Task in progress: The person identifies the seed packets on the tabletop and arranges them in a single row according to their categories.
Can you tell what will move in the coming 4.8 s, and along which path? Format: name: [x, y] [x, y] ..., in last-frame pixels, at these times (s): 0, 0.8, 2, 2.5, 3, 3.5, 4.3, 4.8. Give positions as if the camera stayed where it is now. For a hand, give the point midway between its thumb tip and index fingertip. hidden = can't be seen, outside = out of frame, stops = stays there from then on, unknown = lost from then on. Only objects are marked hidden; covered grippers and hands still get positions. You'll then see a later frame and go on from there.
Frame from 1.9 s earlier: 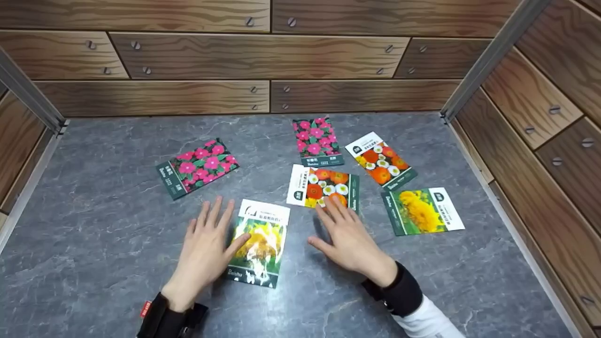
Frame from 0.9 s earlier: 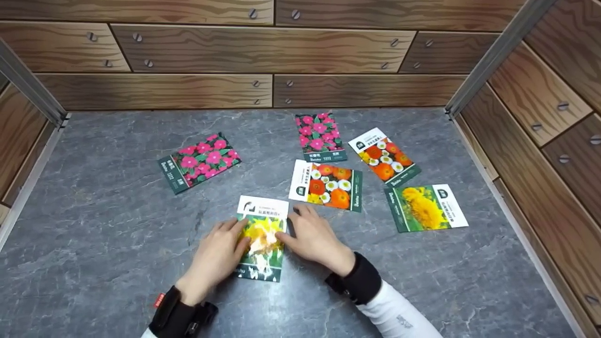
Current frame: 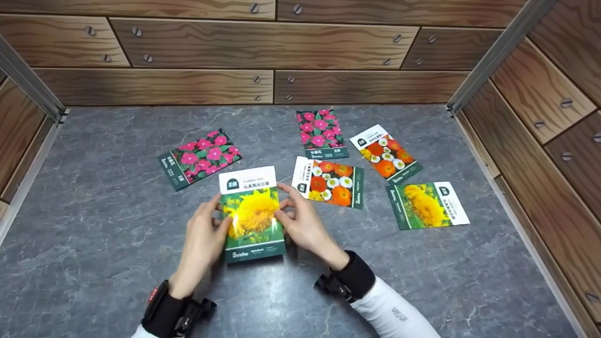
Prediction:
yellow sunflower seed packet: [252, 213] [209, 221] [190, 230] stops
left hand: [237, 210] [203, 216] [196, 231] [199, 235] [198, 227] [211, 221] [277, 215] [333, 221]
right hand: [285, 201] [243, 214] [219, 240] [216, 244] [216, 234] [249, 225] [369, 217] [429, 208]

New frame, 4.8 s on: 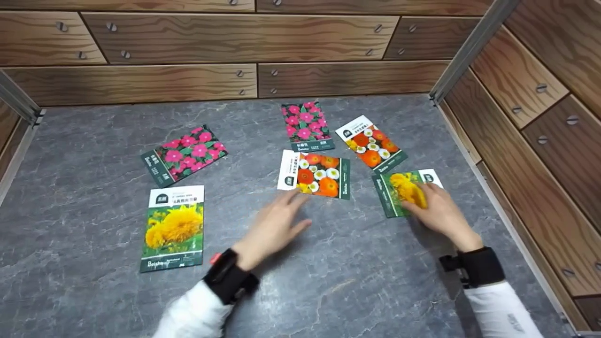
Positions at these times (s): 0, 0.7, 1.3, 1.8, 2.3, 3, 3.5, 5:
yellow sunflower seed packet: [410, 192] [399, 198] [397, 194] [366, 204] [314, 214] [273, 187] [272, 185] [249, 213]
left hand: [320, 212] [384, 222] [387, 221] [351, 205] [296, 209] [256, 195] [256, 194] [243, 224]
right hand: [414, 196] [424, 202] [433, 185] [394, 180] [334, 182] [310, 194] [308, 190] [276, 219]

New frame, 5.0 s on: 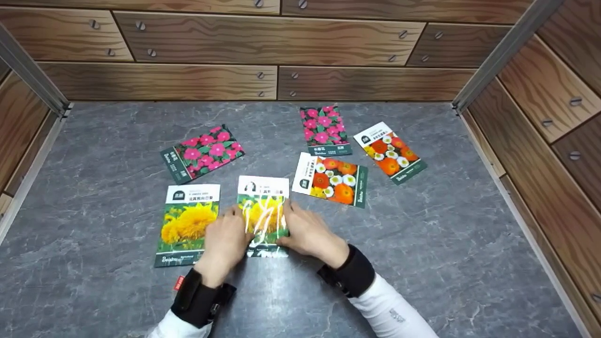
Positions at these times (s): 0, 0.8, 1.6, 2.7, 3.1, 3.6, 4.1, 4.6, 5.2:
yellow sunflower seed packet: [263, 215] [260, 218] [246, 221] stops
orange and white poppy seed packet: [331, 180] [331, 180] [331, 180] [331, 180] [331, 180] [331, 180] [330, 182] [329, 193] [314, 177]
left hand: [256, 225] [272, 232] [258, 236] [265, 225] [275, 218] [309, 208] [322, 209] [317, 198] [294, 184]
right hand: [290, 222] [284, 234] [274, 237] [277, 225] [313, 213] [347, 191] [353, 180] [360, 193] [347, 198]

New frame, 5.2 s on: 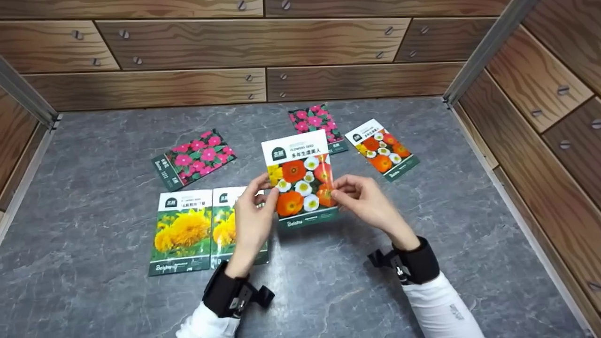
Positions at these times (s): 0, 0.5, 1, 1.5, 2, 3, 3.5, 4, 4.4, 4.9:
orange and white poppy seed packet: [300, 179] [310, 190] [308, 191] [305, 205] [304, 212] [296, 220] [292, 220] stops
left hand: [285, 186] [292, 188] [295, 191] [294, 200] [309, 219] [304, 236] [302, 236] [299, 237] stops
right hand: [339, 197] [343, 185] [346, 178] [336, 191] [332, 198] [322, 225] [320, 225] stops

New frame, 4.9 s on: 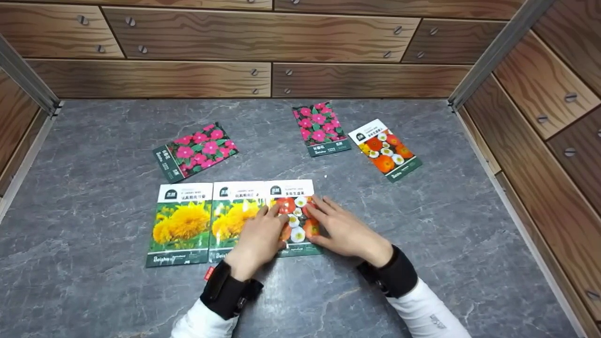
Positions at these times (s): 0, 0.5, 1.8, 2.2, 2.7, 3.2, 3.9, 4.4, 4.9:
orange and white poppy seed packet: [385, 149] [385, 149] [380, 169] [381, 172] [358, 166] [315, 171] [323, 186] [337, 186] [356, 187]
left hand: [296, 234] [304, 220] [339, 207] [341, 200] [325, 183] [297, 174] [309, 184] [322, 196] [351, 218]
right hand: [316, 224] [330, 210] [397, 178] [407, 179] [390, 177] [350, 186] [354, 183] [365, 182] [382, 182]

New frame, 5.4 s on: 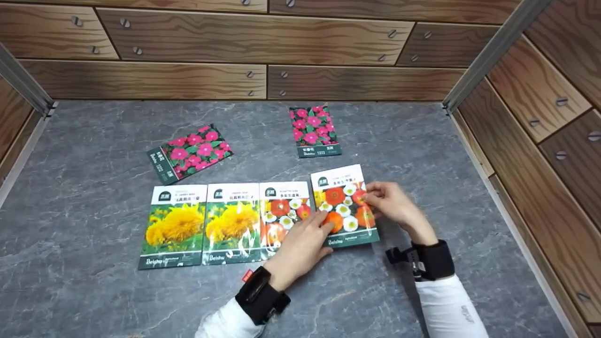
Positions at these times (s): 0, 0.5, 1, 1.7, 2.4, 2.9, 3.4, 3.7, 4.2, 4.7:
orange and white poppy seed packet: [344, 206] [342, 211] [341, 215] stops
left hand: [341, 239] [339, 246] [339, 248] [336, 249] [334, 250] [338, 232] [311, 190] [300, 174] [301, 166] [296, 159]
right hand: [367, 200] [365, 199] [361, 203] [359, 208] [358, 208] [361, 198] [339, 161] [331, 159] [324, 160] [332, 144]

